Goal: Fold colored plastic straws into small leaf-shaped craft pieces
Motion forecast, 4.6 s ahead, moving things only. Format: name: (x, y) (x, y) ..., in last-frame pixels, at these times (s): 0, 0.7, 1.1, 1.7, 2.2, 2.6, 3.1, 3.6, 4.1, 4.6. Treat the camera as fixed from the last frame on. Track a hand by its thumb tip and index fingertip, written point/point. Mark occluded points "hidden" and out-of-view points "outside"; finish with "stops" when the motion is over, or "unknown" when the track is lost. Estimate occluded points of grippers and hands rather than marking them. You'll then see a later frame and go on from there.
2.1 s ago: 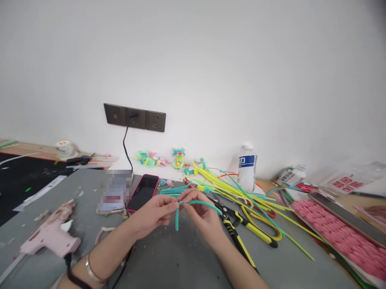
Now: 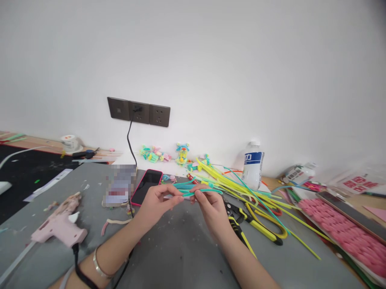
teal pipe cleaner: (194, 193) (188, 206) (185, 208) (184, 204) (184, 200) (182, 197) (183, 192) (184, 193) (181, 210) (180, 211)
left hand: (186, 196)/(182, 199) (191, 214)/(185, 219) (189, 212)/(183, 214) (186, 198)/(181, 206) (183, 192)/(181, 191) (180, 189)/(176, 190) (182, 190)/(179, 190) (180, 194)/(179, 195) (186, 198)/(183, 206) (187, 202)/(177, 208)
right hand: (196, 190)/(191, 193) (188, 200)/(186, 206) (187, 202)/(185, 206) (188, 200)/(190, 205) (189, 199)/(186, 200) (188, 201)/(181, 199) (189, 194)/(184, 192) (189, 194)/(188, 191) (188, 199)/(184, 200) (185, 199)/(186, 201)

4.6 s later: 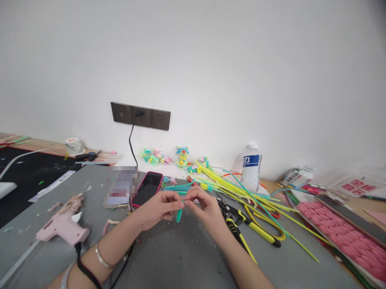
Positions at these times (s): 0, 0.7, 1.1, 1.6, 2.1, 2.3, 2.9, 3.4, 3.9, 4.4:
teal pipe cleaner: (180, 212) (179, 206) (180, 227) (183, 221) (184, 220) (182, 216) (169, 183) (170, 185) (176, 190) (176, 190)
left hand: (186, 202)/(176, 209) (183, 197)/(178, 204) (187, 219)/(179, 224) (189, 208)/(177, 217) (189, 213)/(182, 215) (188, 210)/(182, 214) (170, 178)/(168, 181) (172, 181)/(172, 182) (178, 188)/(178, 182) (178, 189)/(177, 183)
right hand: (184, 200)/(185, 202) (186, 202)/(181, 205) (184, 216)/(185, 215) (185, 208)/(186, 209) (187, 206)/(187, 211) (186, 204)/(187, 209) (193, 188)/(183, 181) (186, 189)/(180, 187) (186, 190)/(184, 192) (195, 184)/(195, 188)

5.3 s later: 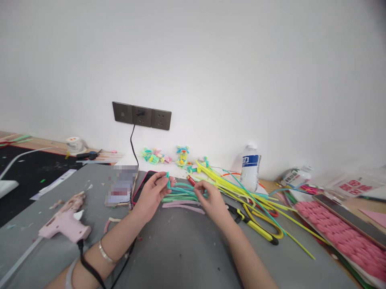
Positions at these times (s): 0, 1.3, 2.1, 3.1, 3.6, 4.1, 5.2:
teal pipe cleaner: (168, 181) (185, 207) (185, 212) (185, 226) (184, 225) (183, 218) (182, 209)
teal pipe cleaner: hidden (196, 186) (194, 190) (197, 198) (199, 204) stops
left hand: (170, 178)/(166, 175) (189, 201)/(185, 205) (191, 212)/(175, 209) (190, 228)/(183, 219) (190, 228)/(186, 218) (189, 223)/(185, 219) (188, 211)/(185, 210)
right hand: (195, 189)/(195, 192) (191, 189)/(192, 192) (188, 194)/(190, 197) (192, 214)/(191, 209) (189, 212)/(189, 213) (188, 205)/(187, 208) (189, 199)/(187, 202)

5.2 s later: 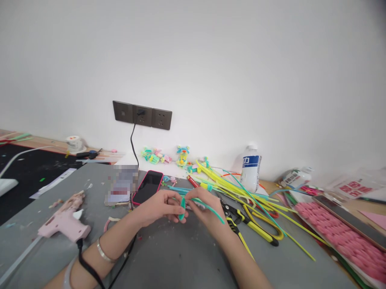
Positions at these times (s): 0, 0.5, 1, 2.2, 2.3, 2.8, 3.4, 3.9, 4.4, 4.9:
teal pipe cleaner: (182, 210) (194, 234) stops
teal pipe cleaner: (201, 203) (202, 200) (198, 202) (182, 205) (183, 204) (184, 198) (185, 201) (186, 216) (184, 207) (186, 211)
left hand: (188, 211)/(185, 210) (188, 205)/(187, 210) (188, 202)/(182, 207) (179, 185)/(176, 189) (180, 186)/(176, 191) (184, 190)/(177, 197) (188, 202)/(182, 205) (189, 219)/(184, 221) (189, 215)/(181, 214) (190, 210)/(186, 213)
right hand: (189, 199)/(187, 202) (190, 201)/(189, 203) (188, 200)/(186, 204) (183, 214)/(177, 191) (182, 205)/(177, 195) (186, 196)/(186, 204) (185, 200)/(186, 202) (185, 211)/(188, 212) (187, 202)/(188, 203) (185, 205)/(186, 209)

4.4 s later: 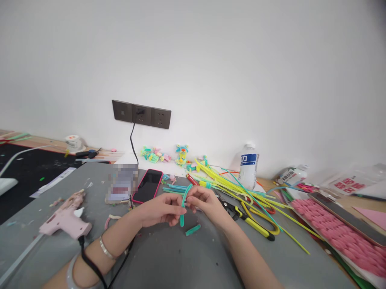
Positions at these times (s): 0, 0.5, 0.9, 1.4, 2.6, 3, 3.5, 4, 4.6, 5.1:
teal pipe cleaner: (183, 204) (186, 208) (183, 207) (182, 202) (183, 194) (183, 191) (183, 192) (182, 190) (182, 210) (184, 204)
left hand: (189, 212)/(181, 211) (189, 207)/(186, 210) (188, 205)/(181, 206) (183, 190)/(175, 196) (181, 190)/(177, 193) (179, 188)/(177, 190) (179, 191)/(178, 192) (175, 187)/(175, 189) (188, 205)/(186, 212) (189, 201)/(189, 212)
right hand: (186, 199)/(187, 201) (185, 202)/(185, 206) (185, 200)/(186, 201) (185, 199)/(181, 199) (187, 196)/(186, 197) (188, 192)/(187, 193) (185, 193)/(189, 194) (185, 190)/(186, 194) (183, 198)/(187, 204) (184, 198)/(187, 201)

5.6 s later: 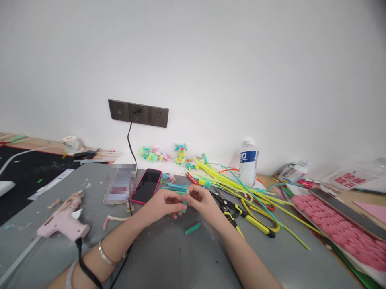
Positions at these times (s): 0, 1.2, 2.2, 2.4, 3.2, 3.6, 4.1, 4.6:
teal pipe cleaner: (185, 202) (184, 196) (177, 193) (176, 194) (184, 197) (183, 201) (183, 204) (184, 198)
left hand: (188, 206)/(188, 208) (186, 197)/(180, 199) (181, 185)/(175, 189) (180, 184)/(174, 188) (186, 198)/(177, 199) (188, 208)/(180, 207) (189, 211)/(176, 208) (189, 209)/(178, 202)
right hand: (181, 195)/(189, 199) (183, 195)/(186, 198) (181, 203)/(183, 205) (180, 203)/(182, 206) (188, 192)/(189, 195) (185, 197)/(187, 200) (184, 200)/(186, 201) (185, 196)/(188, 195)

